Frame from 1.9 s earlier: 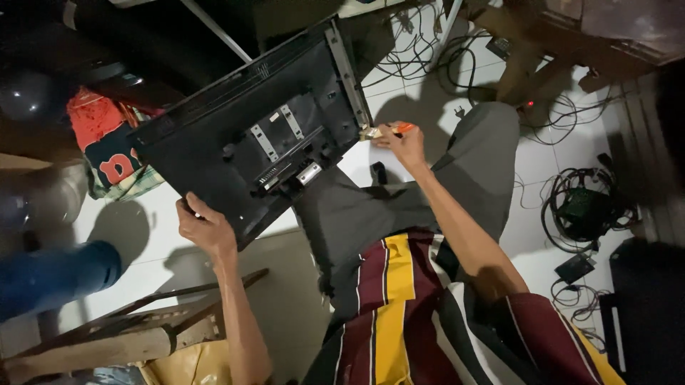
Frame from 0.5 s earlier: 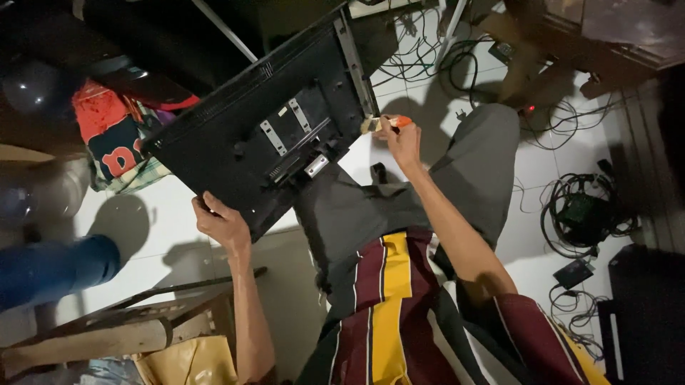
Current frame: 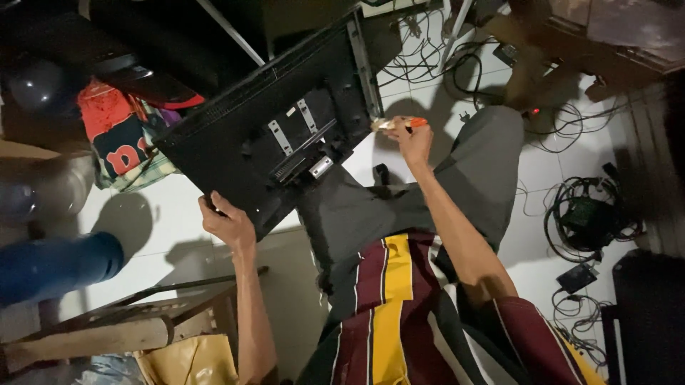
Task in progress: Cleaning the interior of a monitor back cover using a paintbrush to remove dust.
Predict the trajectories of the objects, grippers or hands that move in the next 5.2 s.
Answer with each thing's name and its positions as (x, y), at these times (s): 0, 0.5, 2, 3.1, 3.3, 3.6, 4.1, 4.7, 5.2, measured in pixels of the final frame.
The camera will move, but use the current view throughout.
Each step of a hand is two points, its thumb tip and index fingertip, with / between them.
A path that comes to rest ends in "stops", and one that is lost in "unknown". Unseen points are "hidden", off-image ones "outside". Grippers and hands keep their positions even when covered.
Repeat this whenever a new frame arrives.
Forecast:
orange-tipped paintbrush: (398, 124) (404, 126) (404, 122) (400, 109) (399, 118) (391, 112) (412, 115) (400, 122) (427, 114)
left hand: (208, 194)/(221, 199) (204, 196)/(219, 201) (201, 192)/(220, 200) stops
right hand: (391, 122)/(392, 125) (397, 126)/(400, 133) (399, 115)/(399, 123) (390, 109)/(392, 113) (392, 117)/(398, 123) (387, 118)/(392, 115) (408, 109)/(417, 119) (396, 117)/(399, 125) (422, 112)/(426, 123)

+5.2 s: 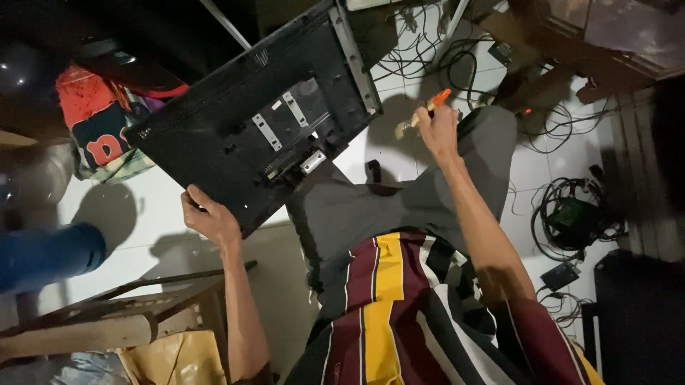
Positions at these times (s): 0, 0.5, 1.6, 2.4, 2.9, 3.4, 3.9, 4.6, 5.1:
orange-tipped paintbrush: (423, 112) (400, 110) (356, 126) (346, 122) (349, 113) (348, 112) (348, 110) (348, 109) (357, 113)
right hand: (418, 111)/(422, 121) (393, 109)/(394, 119) (356, 128)/(354, 123) (340, 128)/(351, 134) (346, 117)/(362, 124) (347, 125)/(366, 128) (348, 122)/(367, 123) (342, 114)/(366, 119) (354, 116)/(372, 116)

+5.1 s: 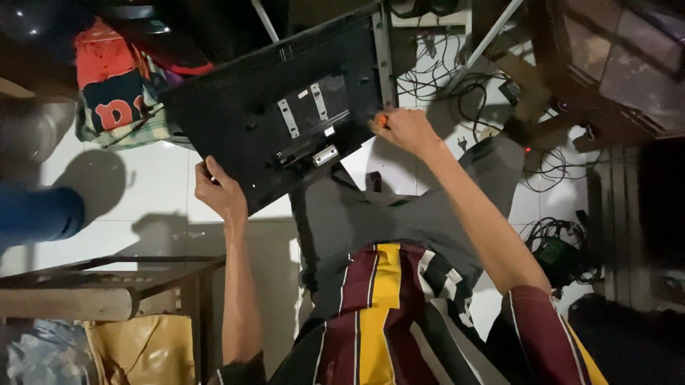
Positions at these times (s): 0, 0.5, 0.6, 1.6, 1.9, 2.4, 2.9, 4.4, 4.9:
orange-tipped paintbrush: (379, 122) (393, 121) (403, 116) (395, 110) (407, 118) (426, 124) (411, 136) (364, 128) (370, 121)
right hand: (375, 124)/(392, 128) (394, 123)/(405, 131) (400, 117)/(411, 125) (386, 117)/(403, 123) (404, 119)/(417, 127) (423, 118)/(421, 127) (408, 134)/(411, 141) (358, 132)/(366, 133) (361, 133)/(376, 133)

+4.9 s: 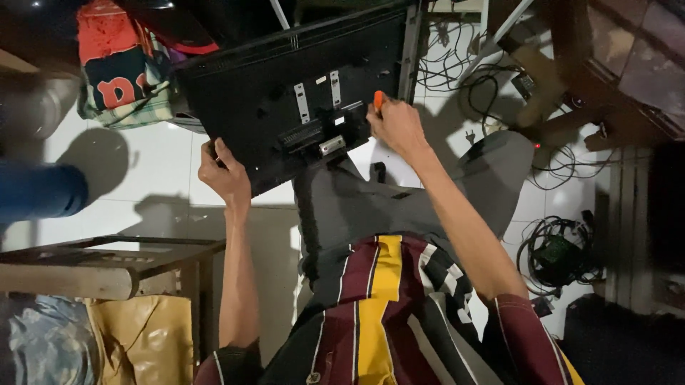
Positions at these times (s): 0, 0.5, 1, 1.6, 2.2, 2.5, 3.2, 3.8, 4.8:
orange-tipped paintbrush: (377, 108) (366, 119) (375, 116) (353, 137) (349, 116) (363, 108) (354, 126) (382, 101) (348, 109)
left hand: (211, 141)/(225, 145) (215, 141)/(227, 143) (217, 139)/(230, 144) (218, 136)/(229, 141) (226, 137)/(237, 142) (221, 133)/(231, 136) (217, 121)/(229, 128) stops
right hand: (367, 120)/(382, 121) (361, 118)/(370, 136) (363, 126)/(380, 133) (353, 143)/(359, 140) (341, 122)/(351, 121) (365, 117)/(370, 116) (351, 132)/(346, 129) (373, 108)/(374, 109) (341, 114)/(340, 110)

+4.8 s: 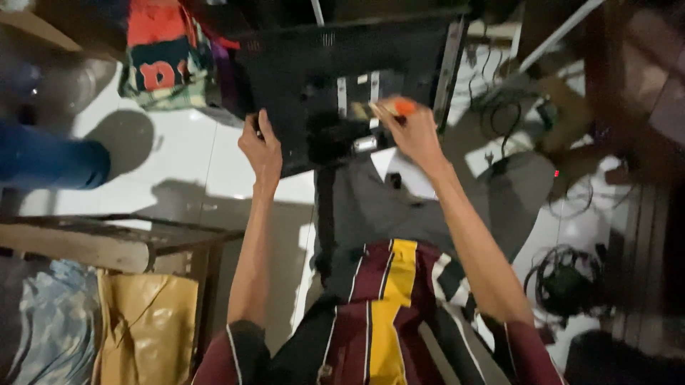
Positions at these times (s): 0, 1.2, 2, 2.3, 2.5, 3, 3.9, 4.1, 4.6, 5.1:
black monitor back cover: (346, 94) (357, 95) (352, 88) (347, 90) (353, 91) (354, 96) (358, 90) (355, 86) (358, 83) (362, 95)
orange-tipped paintbrush: (383, 108) (347, 117) (423, 104) (418, 121) (438, 85) (441, 70) (421, 93) (381, 105) (361, 105) (371, 76)
left hand: (260, 109)/(269, 118) (271, 109)/(277, 123) (260, 107)/(267, 117) (260, 106)/(268, 117) (260, 107)/(268, 117) (265, 104)/(270, 114) (267, 104)/(274, 119) (267, 104)/(274, 118) (266, 104)/(273, 116) (276, 103)/(280, 115)
right hand: (376, 112)/(375, 109) (335, 120)/(344, 123) (412, 103)/(422, 107) (413, 116)/(423, 130) (436, 85)/(437, 96) (437, 70)/(437, 72) (414, 92)/(411, 87) (375, 108)/(373, 99) (356, 108)/(353, 101) (366, 75)/(364, 75)

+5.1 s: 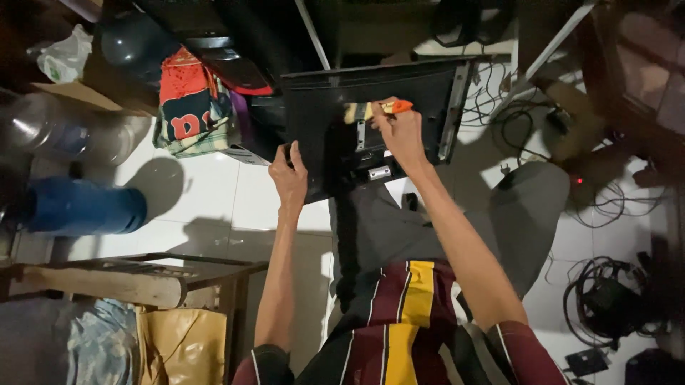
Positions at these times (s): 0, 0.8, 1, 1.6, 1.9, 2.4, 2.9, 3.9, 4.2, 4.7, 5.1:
orange-tipped paintbrush: (378, 109) (374, 97) (375, 99) (455, 77) (449, 93) (317, 107) (370, 118) (480, 69) (483, 67) (480, 68) (458, 136)
left hand: (293, 142)/(297, 152) (290, 140)/(296, 150) (291, 141)/(295, 150) (289, 146)/(290, 149) (287, 143)/(293, 154) (289, 143)/(291, 149) (287, 141)/(294, 153) (284, 149)/(290, 159) (282, 149)/(288, 158) (278, 148)/(285, 158) (279, 144)/(287, 159)
right hand: (372, 109)/(371, 108) (366, 100)/(365, 97) (369, 97)/(374, 104) (450, 77)/(448, 77) (445, 88)/(445, 99) (318, 117)/(311, 105) (359, 122)/(358, 113) (474, 68)/(474, 58) (479, 68)/(481, 50) (476, 72)/(476, 57) (456, 140)/(464, 145)

